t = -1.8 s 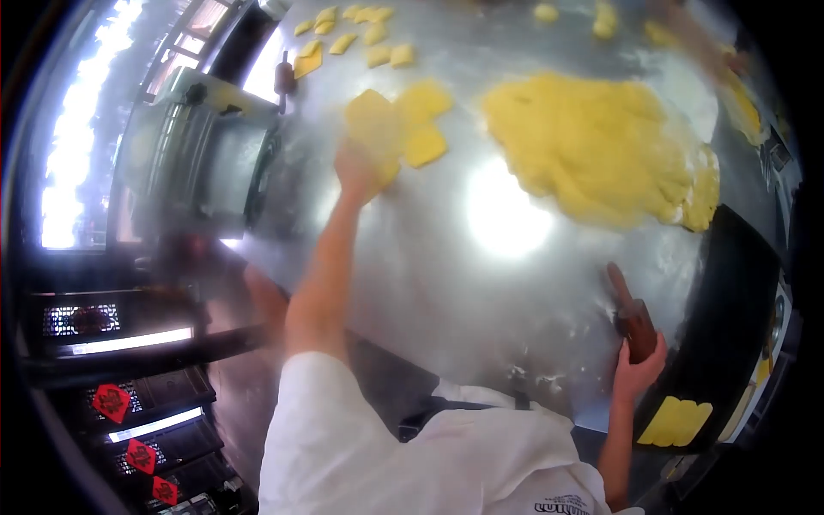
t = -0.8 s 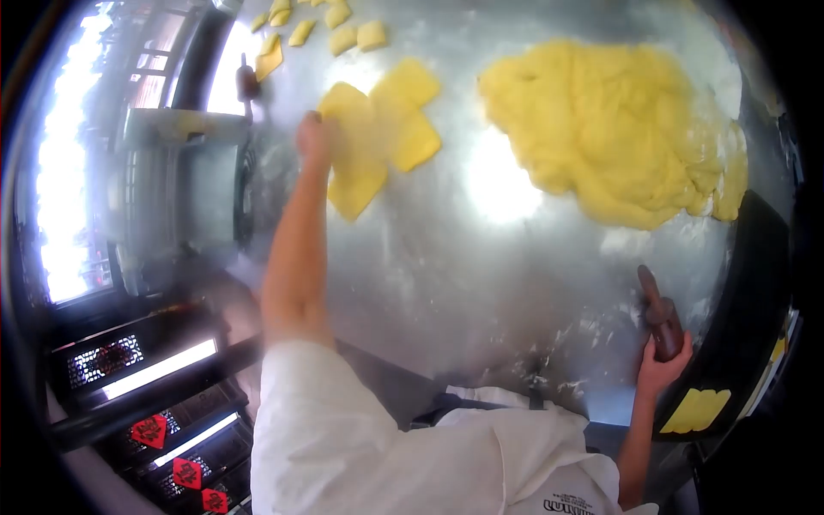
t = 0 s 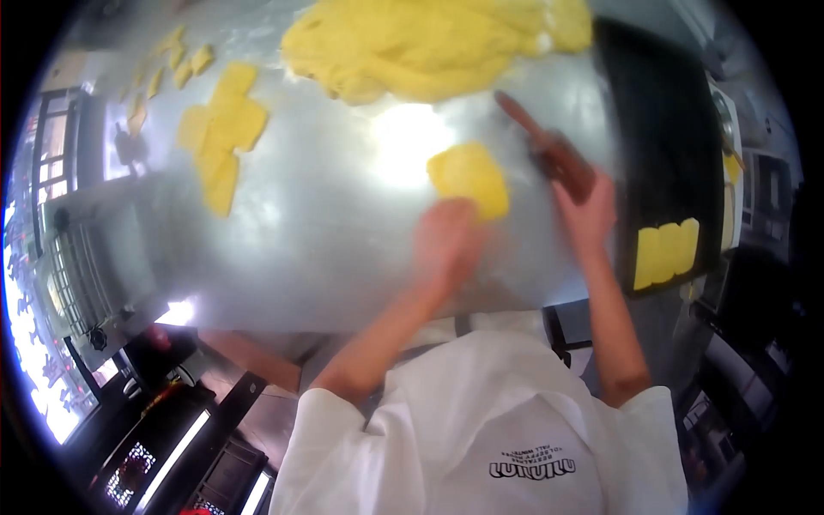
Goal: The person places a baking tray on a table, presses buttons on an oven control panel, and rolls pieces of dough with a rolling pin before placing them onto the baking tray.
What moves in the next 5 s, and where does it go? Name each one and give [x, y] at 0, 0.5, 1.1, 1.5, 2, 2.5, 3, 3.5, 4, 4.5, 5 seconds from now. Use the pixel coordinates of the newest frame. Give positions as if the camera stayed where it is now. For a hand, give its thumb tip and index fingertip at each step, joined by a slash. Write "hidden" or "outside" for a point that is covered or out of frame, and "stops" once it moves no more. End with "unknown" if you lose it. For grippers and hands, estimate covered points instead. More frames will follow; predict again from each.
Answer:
brown wooden rolling pin: [564, 165] [512, 176] [561, 162] [484, 168] [515, 159] [597, 175] [594, 177] [592, 177] [552, 208] [574, 220] [528, 214]
flat yellow dough piece: [469, 180] [468, 187] [478, 183] [478, 195] [478, 195] [495, 197] [511, 213] [509, 213] [507, 211] [519, 215] [529, 221]
left hand: [469, 225]/[463, 199] [440, 177]/[418, 150] [502, 179]/[452, 144] [423, 175]/[410, 186] [428, 163]/[415, 153] [495, 195]/[489, 178] [509, 206]/[519, 172] [525, 191]/[527, 166] [484, 182]/[472, 149] [527, 201]/[511, 156] [465, 174]/[456, 165]
right hand: [560, 186]/[590, 164] [507, 205]/[521, 184] [564, 194]/[586, 161] [514, 181]/[512, 138] [547, 160]/[549, 139] [609, 201]/[623, 189] [602, 203]/[620, 190] [598, 204]/[618, 190] [547, 239]/[556, 222] [571, 246]/[594, 225] [555, 239]/[571, 198]

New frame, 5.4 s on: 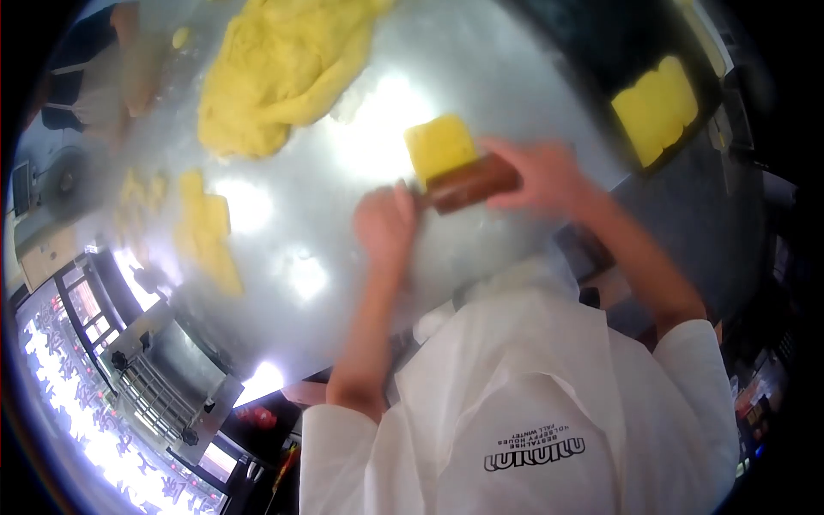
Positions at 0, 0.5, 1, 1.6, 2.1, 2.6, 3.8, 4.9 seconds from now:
brown wooden rolling pin: [471, 183] [481, 141] [512, 62] stops
flat yellow dough piece: [444, 154] [444, 154] [463, 166] [606, 111] [713, 80] [708, 76] stops
left hand: [394, 180]/[394, 201] [375, 138]/[381, 148] [448, 143]/[437, 127] [576, 92]/[566, 77] [696, 56]/[688, 47] [699, 57]/[692, 52] [687, 50]/[691, 40] [710, 101]/[705, 68]
right hand: [491, 191]/[485, 133] [508, 142]/[509, 109] [550, 106]/[565, 69] [587, 135]/[575, 133] [715, 98]/[710, 104] [711, 89]/[710, 96] [722, 86]/[722, 86] [717, 99]/[723, 82]

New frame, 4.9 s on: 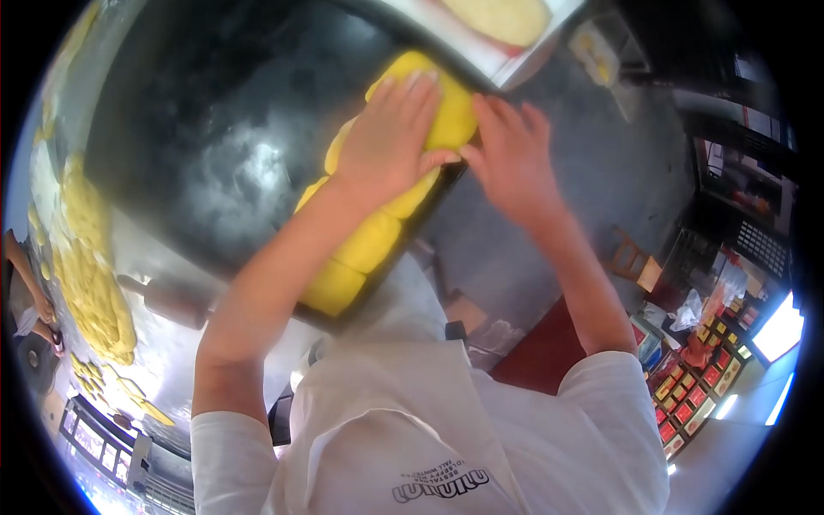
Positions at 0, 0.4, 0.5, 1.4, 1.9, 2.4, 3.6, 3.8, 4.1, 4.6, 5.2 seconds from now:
brown wooden rolling pin: [178, 301] [178, 301] [178, 301] [174, 311] [179, 309] [178, 305] [193, 339] [180, 362] [177, 376] [160, 317] [184, 302]
flat yellow dough piece: [431, 103] [426, 104] [430, 103] [412, 119] stops
flat yellow dough piece: [156, 412] [156, 412] [156, 412] [156, 412] [160, 408] [145, 431] [177, 389] [180, 392] [180, 392] [180, 387] [174, 402]
left hand: [451, 153]/[436, 88] [446, 150]/[439, 92] [437, 151]/[441, 95] [210, 397]/[187, 394] [167, 420]/[169, 421] [152, 434]/[154, 434] [174, 393]/[159, 385] [166, 411]/[156, 404] [170, 391]/[177, 392] [171, 384]/[165, 379] [196, 410]/[184, 409]
right hand: [467, 142]/[480, 98] [462, 134]/[479, 120] [488, 110]/[498, 94] [195, 341]/[154, 324] [187, 336]/[162, 323] [186, 330]/[162, 316] [202, 364]/[192, 335] [195, 384]/[171, 358] [189, 385]/[163, 363] [168, 343]/[162, 310] [197, 329]/[202, 293]

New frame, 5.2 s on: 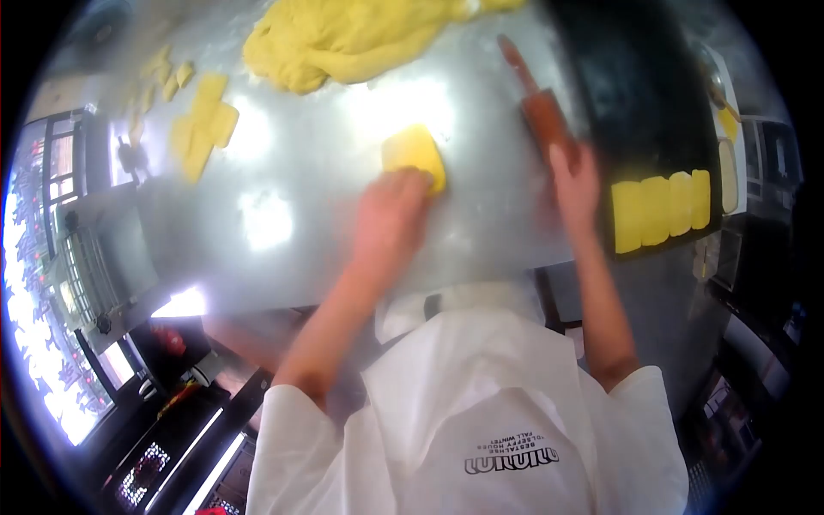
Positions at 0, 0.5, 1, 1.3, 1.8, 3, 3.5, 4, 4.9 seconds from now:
brown wooden rolling pin: [548, 125] [530, 136] [513, 121] [428, 177] [427, 183] [499, 110] stops
flat yellow dough piece: [413, 160] [423, 178] [406, 177] [416, 180] [416, 180] [415, 179] [422, 178] [442, 204] [627, 144]
left hand: [427, 199]/[423, 180] [427, 160]/[419, 132] [455, 174]/[419, 132] [357, 171]/[349, 184] [364, 185]/[363, 201] [428, 210]/[403, 161] [396, 150]/[390, 132] [429, 189]/[427, 180] [633, 116]/[630, 108]
right hand: [552, 150]/[568, 140] [536, 163]/[558, 141] [514, 152]/[536, 120] [451, 186]/[451, 147] [438, 195]/[443, 140] [429, 156]/[422, 151] [492, 167]/[486, 159] [489, 205]/[492, 179] [644, 164]/[638, 164]

